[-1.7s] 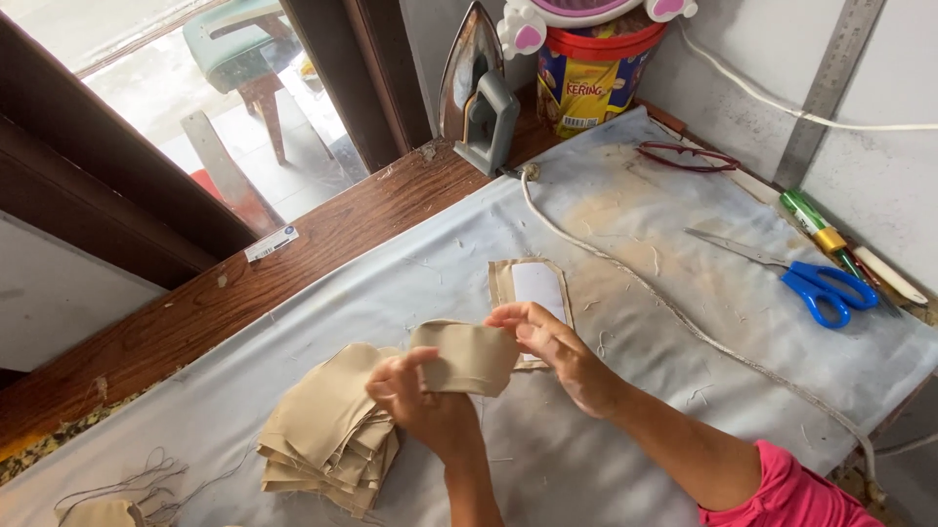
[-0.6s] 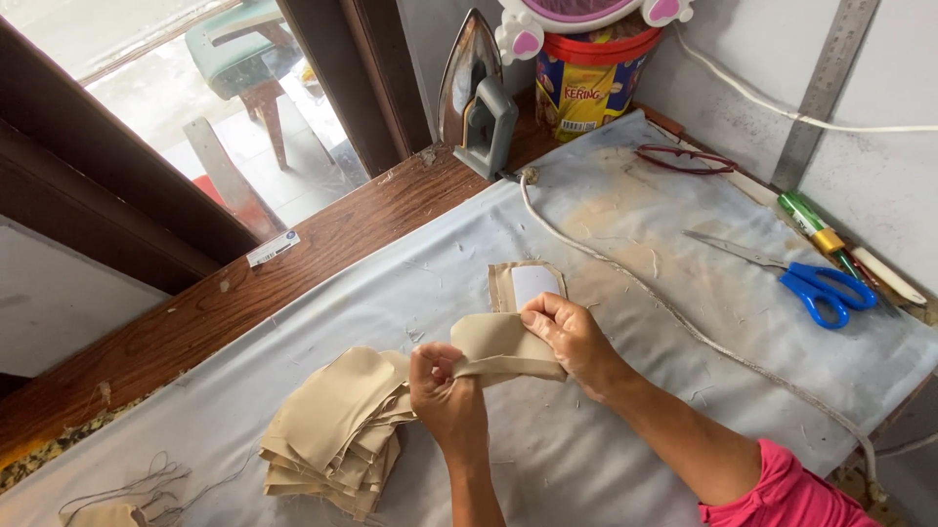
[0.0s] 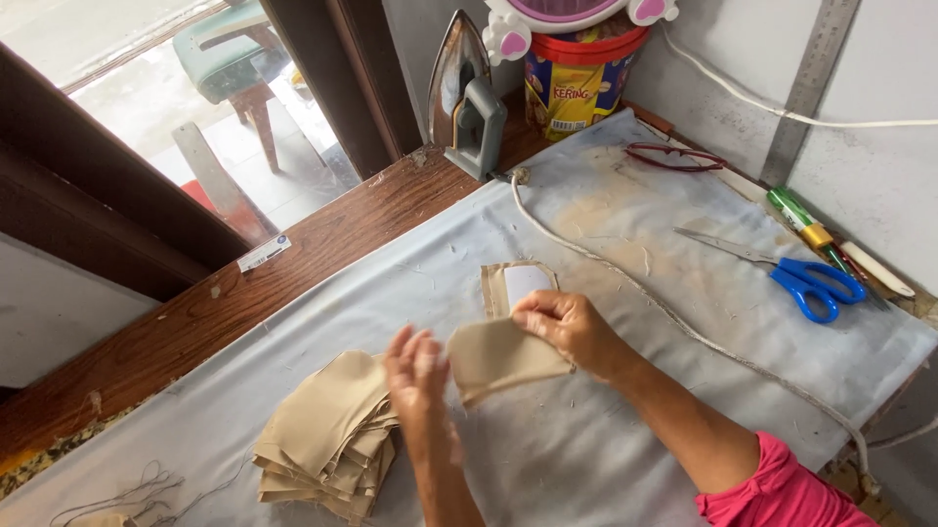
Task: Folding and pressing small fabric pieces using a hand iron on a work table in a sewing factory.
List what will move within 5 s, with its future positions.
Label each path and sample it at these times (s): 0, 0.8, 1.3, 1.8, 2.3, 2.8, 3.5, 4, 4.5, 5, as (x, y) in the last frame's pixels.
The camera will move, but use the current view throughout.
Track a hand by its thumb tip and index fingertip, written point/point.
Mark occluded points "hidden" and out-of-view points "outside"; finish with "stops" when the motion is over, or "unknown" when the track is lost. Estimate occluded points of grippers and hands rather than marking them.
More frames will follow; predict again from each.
beige fabric piece: (506, 359) (510, 393) (493, 384) (483, 374) (505, 378) (468, 371) (545, 379) (507, 371) (523, 366) (471, 352)
left hand: (430, 346)/(411, 327) (482, 343)/(490, 359) (446, 337)/(465, 353) (423, 342)/(445, 354) (449, 340)/(472, 342) (410, 344)/(432, 352) (496, 341)/(492, 323) (451, 343)/(463, 346) (509, 356)/(506, 356) (431, 343)/(425, 341)
right hand: (517, 318)/(514, 328) (519, 346)/(521, 365) (510, 377)/(482, 323) (524, 365)/(483, 319) (528, 364)/(482, 324) (512, 387)/(472, 339) (515, 346)/(547, 355) (538, 330)/(541, 356) (521, 305)/(528, 321) (510, 335)/(505, 333)

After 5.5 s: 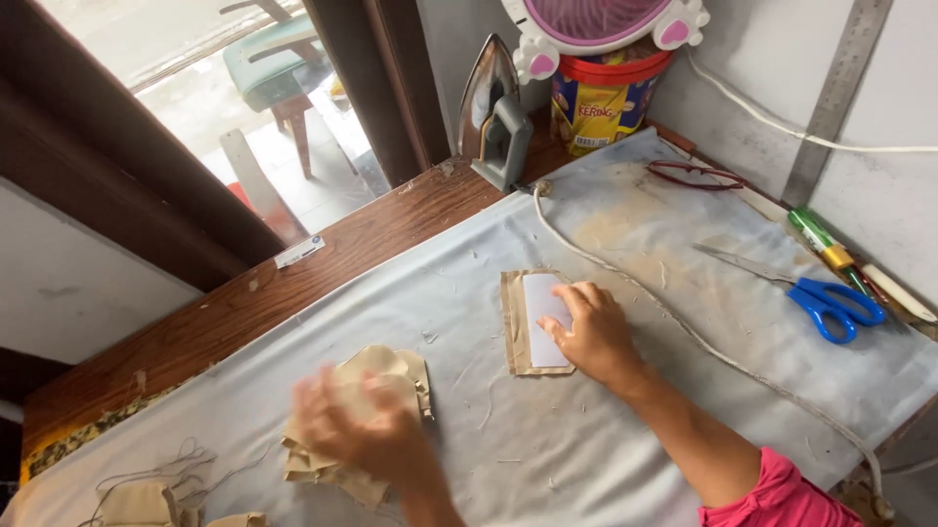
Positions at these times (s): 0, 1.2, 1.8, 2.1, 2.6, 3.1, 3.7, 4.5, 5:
beige fabric piece: (374, 384) (355, 412) stops
beige fabric piece with white interfacing: (536, 322) (523, 326) (512, 346) (524, 357) (522, 365) (522, 372) (533, 348) (519, 333) (476, 355)
left hand: (358, 391)/(330, 373) (473, 341)/(474, 325) (461, 334)/(479, 333) (499, 345)/(496, 332) (499, 338)/(504, 338) (501, 343)/(501, 339) (526, 362)/(527, 356) (540, 351)/(538, 346) (459, 363)/(462, 348)
right hand: (543, 321)/(556, 292) (528, 324)/(507, 319) (517, 355)/(504, 356) (528, 321)/(510, 317) (524, 342)/(506, 332) (529, 328)/(502, 323) (533, 315)/(543, 332) (542, 323)/(557, 332) (508, 372)/(504, 345)

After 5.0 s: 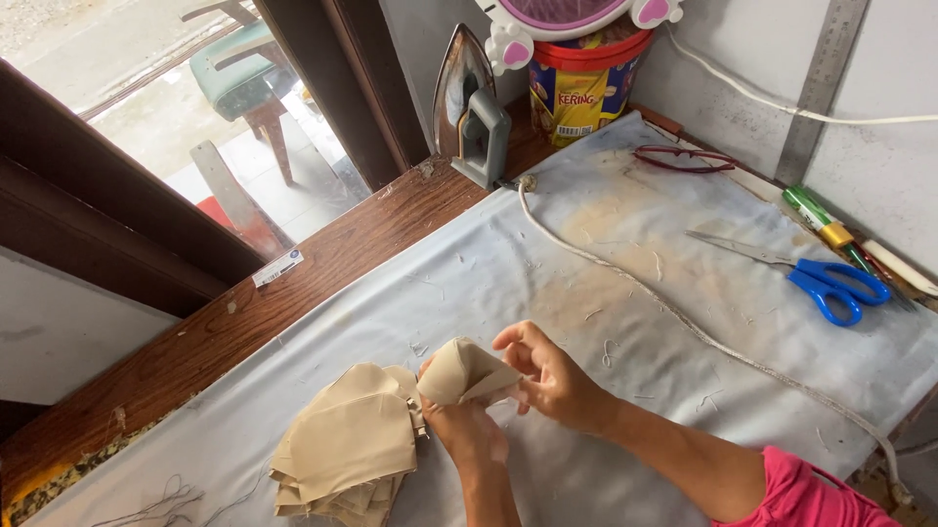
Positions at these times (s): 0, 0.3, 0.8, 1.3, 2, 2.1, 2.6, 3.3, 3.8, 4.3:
beige fabric piece with white interfacing: (465, 375) (491, 354) (458, 393) (502, 389) (487, 397) (489, 395) (516, 368) (513, 379) (481, 380) (475, 371)
left hand: (451, 375)/(453, 359) (522, 373)/(521, 349) (398, 391)/(421, 376) (453, 388)/(452, 385) (451, 374)/(450, 369) (456, 369)/(439, 369) (447, 358)/(427, 334) (431, 364)/(427, 349) (442, 358)/(449, 363) (428, 356)/(443, 366)
right hand: (502, 383)/(496, 354) (513, 350)/(511, 363) (500, 404)/(491, 401) (505, 354)/(513, 367) (499, 368)/(509, 381) (501, 360)/(507, 372) (527, 331)/(531, 345) (528, 329)/(520, 335) (552, 345)/(542, 350) (533, 339)/(531, 362)

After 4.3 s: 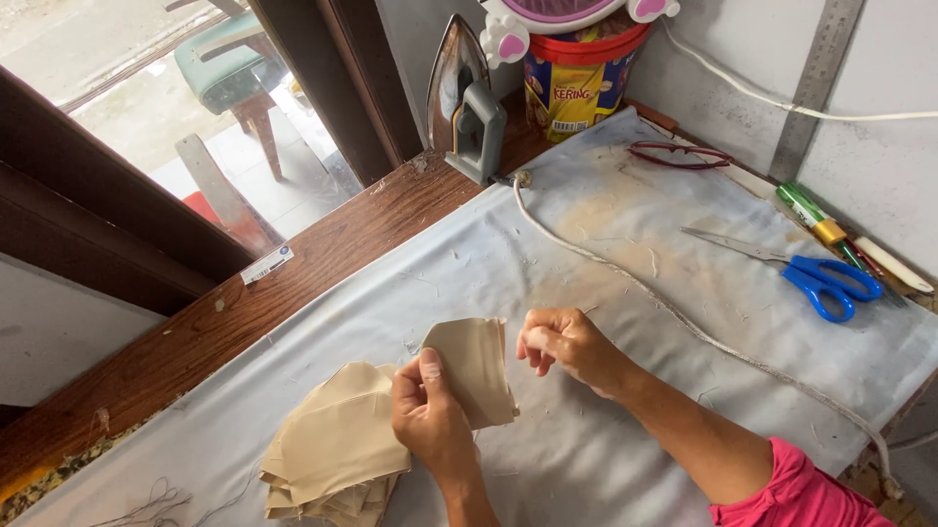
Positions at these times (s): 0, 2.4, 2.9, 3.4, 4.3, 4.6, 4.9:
beige fabric piece with white interfacing: (473, 370) (507, 371) (502, 375) (513, 365) (481, 332) (452, 275) (318, 443)
left hand: (425, 356)/(440, 366) (471, 352)/(474, 351) (459, 359)/(460, 353) (487, 362)/(485, 371) (453, 362)/(445, 361) (443, 350)/(442, 340) (522, 363)/(523, 354)

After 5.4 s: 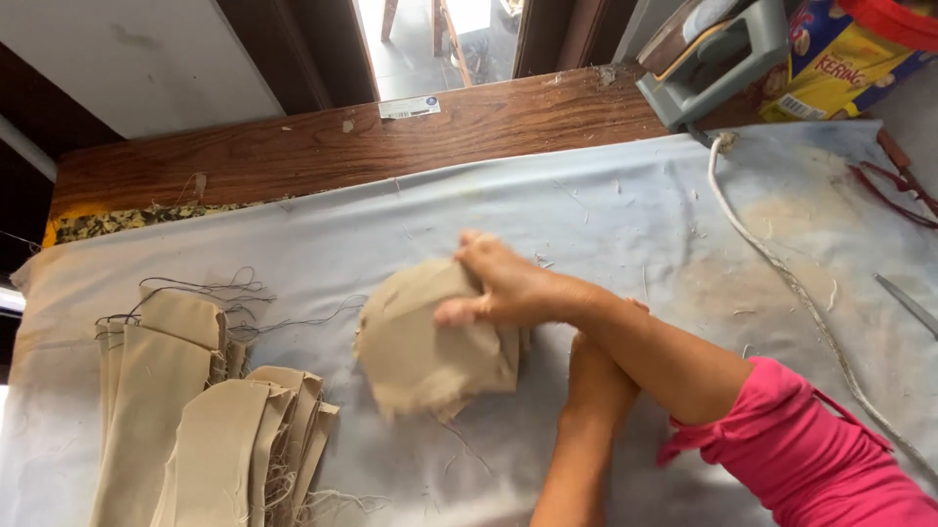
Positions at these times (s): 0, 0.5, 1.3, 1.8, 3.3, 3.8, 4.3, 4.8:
beige fabric piece with white interfacing: (428, 340) (408, 432) (671, 342) (705, 370) (692, 316) (703, 446) (690, 445) (673, 486)
stack of beige fabric pieces: (443, 343) (424, 399) (677, 275) stops
grey-handled hand iron: (711, 62) (711, 62) (711, 62) (711, 62) (711, 62) (711, 62) (708, 44) (862, 452)
left hand: (660, 324)/(654, 320) (650, 341)/(643, 328) (619, 305)/(604, 293) (627, 311)/(629, 319) (613, 293)/(604, 285) (668, 394)/(675, 382) (645, 397)/(632, 391) (606, 440)/(590, 426)
right hand: (442, 327)/(461, 265) (440, 394)/(431, 297) (693, 301)/(699, 306) (699, 333)/(701, 328) (694, 286)/(683, 265) (731, 96)/(755, 76) (716, 76)/(739, 61) (849, 435)/(875, 395)

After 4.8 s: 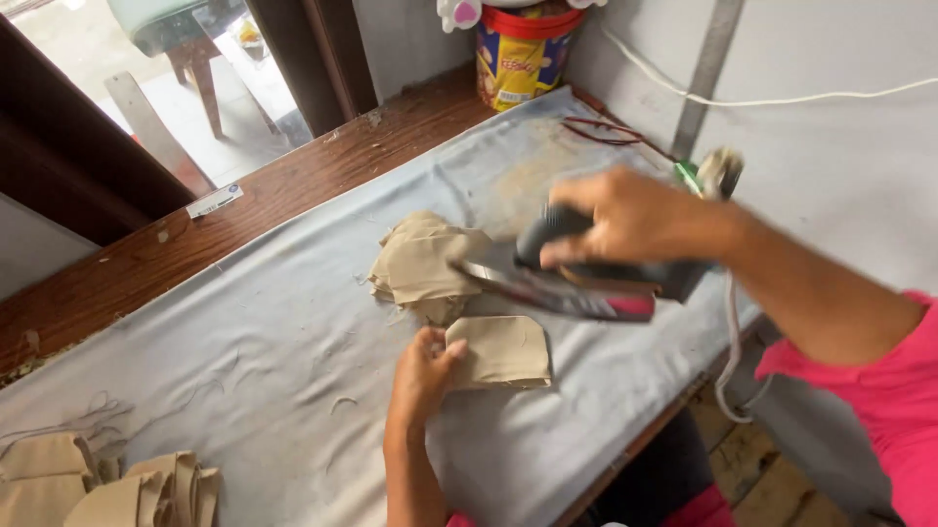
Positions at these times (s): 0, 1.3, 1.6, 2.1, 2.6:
beige fabric piece with white interfacing: (497, 353) (503, 418) stops
grey-handled hand iron: (572, 271) (503, 359) (513, 383) (500, 368) (516, 380)
left hand: (460, 346)/(454, 344) outside/(379, 522) outside/(379, 521) outside/(380, 523) outside
right hand: (547, 262)/(561, 232) (436, 316)/(466, 333) (477, 380)/(466, 322) (496, 351)/(489, 312) (480, 376)/(472, 299)

